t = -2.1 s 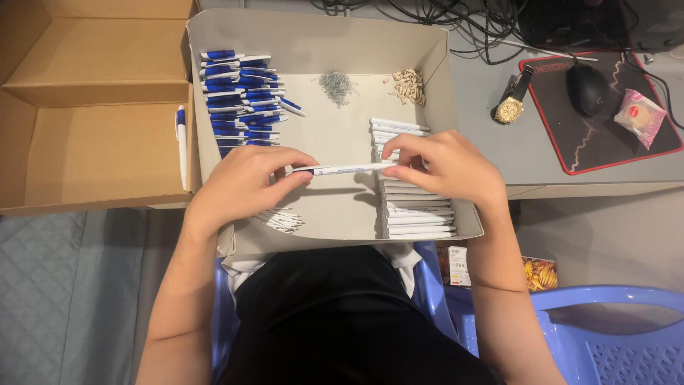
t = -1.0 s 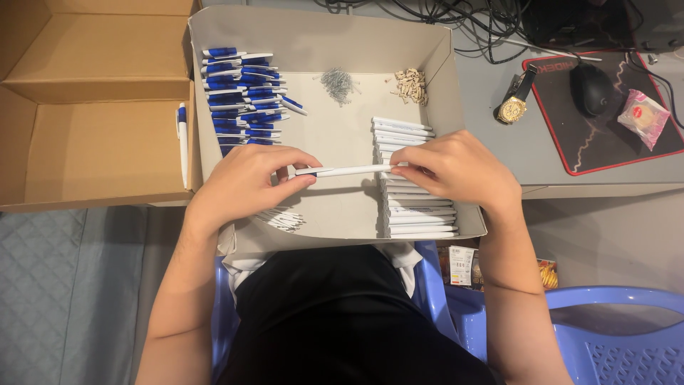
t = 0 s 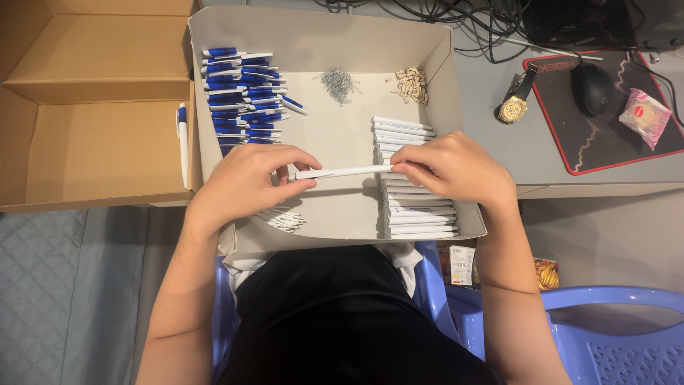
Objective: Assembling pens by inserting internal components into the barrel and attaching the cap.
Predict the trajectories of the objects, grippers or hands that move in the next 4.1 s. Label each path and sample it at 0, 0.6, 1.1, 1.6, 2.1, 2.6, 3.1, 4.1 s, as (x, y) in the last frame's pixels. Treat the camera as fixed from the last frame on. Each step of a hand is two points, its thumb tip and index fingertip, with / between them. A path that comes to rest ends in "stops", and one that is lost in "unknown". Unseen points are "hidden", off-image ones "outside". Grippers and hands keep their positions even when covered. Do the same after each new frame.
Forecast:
right hand: (402, 161)/(402, 171) (400, 167)/(401, 170) (395, 165)/(403, 175) (395, 165)/(413, 183) (396, 165)/(405, 180) (396, 168)/(403, 177) (394, 167)/(406, 184) (392, 167)/(399, 178)

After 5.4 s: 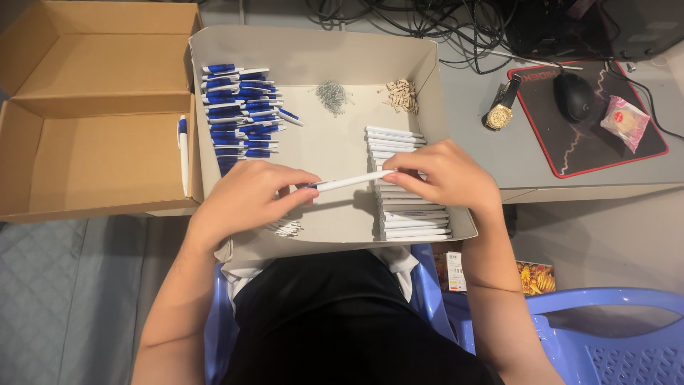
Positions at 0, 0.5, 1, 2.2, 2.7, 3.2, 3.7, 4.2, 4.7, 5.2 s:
white pen with blue cap: (345, 182) (342, 183) (132, 103) (177, 154) stops
left hand: (311, 192)/(322, 189) (312, 193)/(318, 182) (121, 62)/(122, 74) outside/(429, 359) unknown
right hand: (390, 173)/(390, 179) (390, 176)/(397, 186) (387, 180)/(392, 182) (388, 178)/(391, 180) (390, 180)/(390, 180) (390, 179)/(390, 178) (402, 170)/(393, 177) (402, 170)/(397, 174) (408, 170)/(400, 170) (418, 168)/(394, 167)

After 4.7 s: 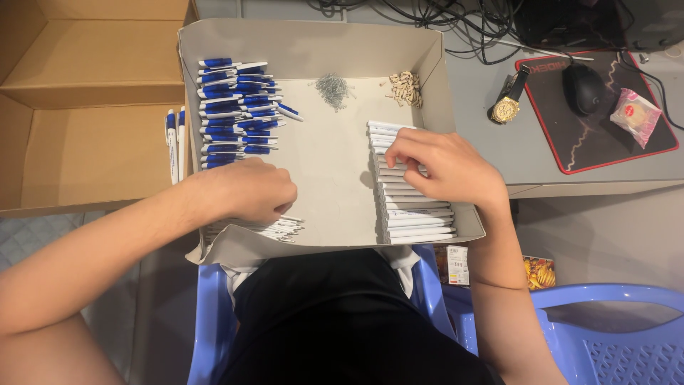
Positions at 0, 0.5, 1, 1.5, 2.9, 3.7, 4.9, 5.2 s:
thin white ink refill: hidden hidden (347, 68) (347, 74) (358, 88) (359, 91) (361, 94) (362, 81)
left hand: (270, 210)/(269, 212) (320, 98)/(306, 100) (329, 86)/(327, 72) (322, 84)/(327, 76) (332, 89)/(338, 87) (333, 91)/(340, 89) (337, 95)/(343, 88) (337, 97)/(348, 78)

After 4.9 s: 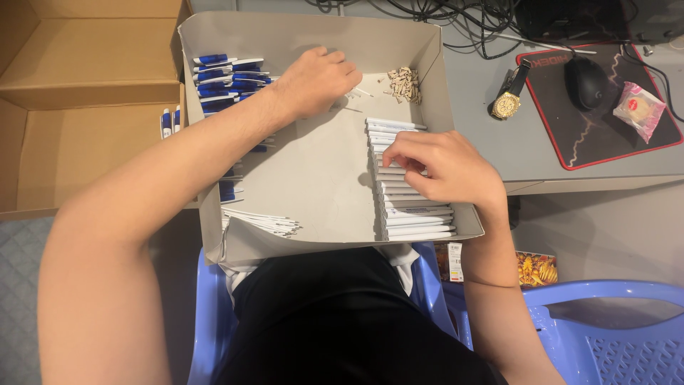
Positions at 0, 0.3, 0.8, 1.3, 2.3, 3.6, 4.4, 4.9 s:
thin white ink refill: (359, 91) (360, 77) (359, 64) (360, 59) (382, 112) (372, 110) (380, 118) (380, 121)
left hand: (335, 92)/(341, 85) (335, 95)/(346, 75) (323, 67)/(339, 66) (335, 60)/(339, 63) (380, 149)/(372, 136) (377, 152)/(363, 131) (373, 157)/(366, 139) (372, 153)/(365, 143)
right hand: (418, 171)/(394, 168) (418, 170)/(393, 169) (417, 168)/(392, 169) (417, 168)/(391, 168) (399, 146)/(400, 163) (399, 160)/(399, 157) stops

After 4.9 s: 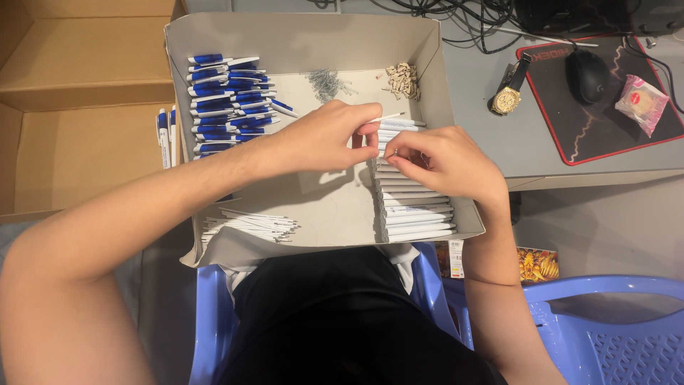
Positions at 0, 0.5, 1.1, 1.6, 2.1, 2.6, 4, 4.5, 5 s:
thin white ink refill: (377, 120) (374, 115) (373, 115) (369, 112) (365, 101) (363, 100) (339, 64) (319, 39) (357, 74)
small metal spring: (387, 158) (390, 155) (393, 149) (392, 149) (395, 140) (399, 139) (390, 153) (390, 158) (393, 152)
left hand: (370, 152)/(363, 142) (367, 142)/(357, 140) (377, 161)/(362, 139) (391, 162)/(365, 132) (383, 151)/(362, 125) (382, 147)/(359, 123) (327, 100)/(327, 95) (306, 74)/(304, 64) (349, 90)/(330, 87)
right hand: (396, 159)/(394, 161) (398, 157)/(393, 154) (401, 153)/(398, 150) (399, 151)/(394, 145) (405, 140)/(396, 138) (409, 135)/(399, 141) (393, 156)/(398, 156) (394, 160)/(399, 160) (400, 155)/(403, 157)

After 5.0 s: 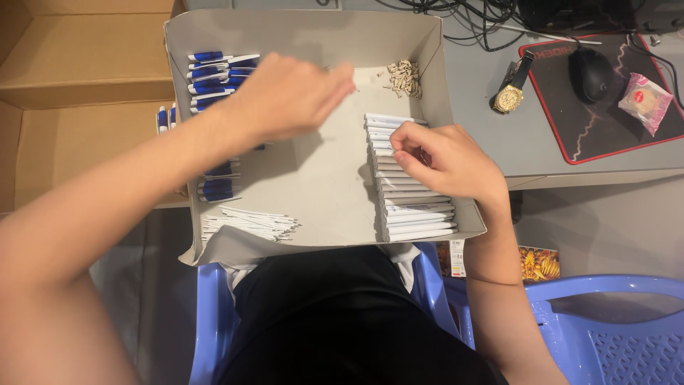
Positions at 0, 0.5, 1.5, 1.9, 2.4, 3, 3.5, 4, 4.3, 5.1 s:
thin white ink refill: (357, 71) (366, 142) (371, 148) (380, 151) (386, 153) (336, 148) (322, 152) (316, 149) (314, 142) (327, 140)
small metal spring: (393, 150) (395, 144) (392, 150) (392, 151) (391, 153) (347, 145) (333, 150) (329, 146) (327, 138) (337, 140)
white pen barrel: (394, 118) (394, 118) (394, 118) (394, 118) (394, 118) (394, 118) (384, 117) (378, 114) (374, 101) (369, 155)
left hand: (349, 88)/(330, 84) (343, 145)/(356, 136) (353, 152)/(363, 142) (365, 157)/(365, 149) (366, 158)/(380, 145) (321, 156)/(330, 144) (305, 162)/(296, 161) (304, 156)/(293, 154) (304, 149)/(299, 141) (314, 140)/(304, 140)
right hand: (401, 153)/(404, 155) (408, 143)/(401, 153) (402, 146)/(397, 153) (401, 149)/(397, 155) (397, 156)/(398, 157) (399, 133)/(387, 130) (384, 109)/(387, 114) (391, 110)/(394, 114) (380, 106)/(386, 100) (363, 153)/(373, 144)

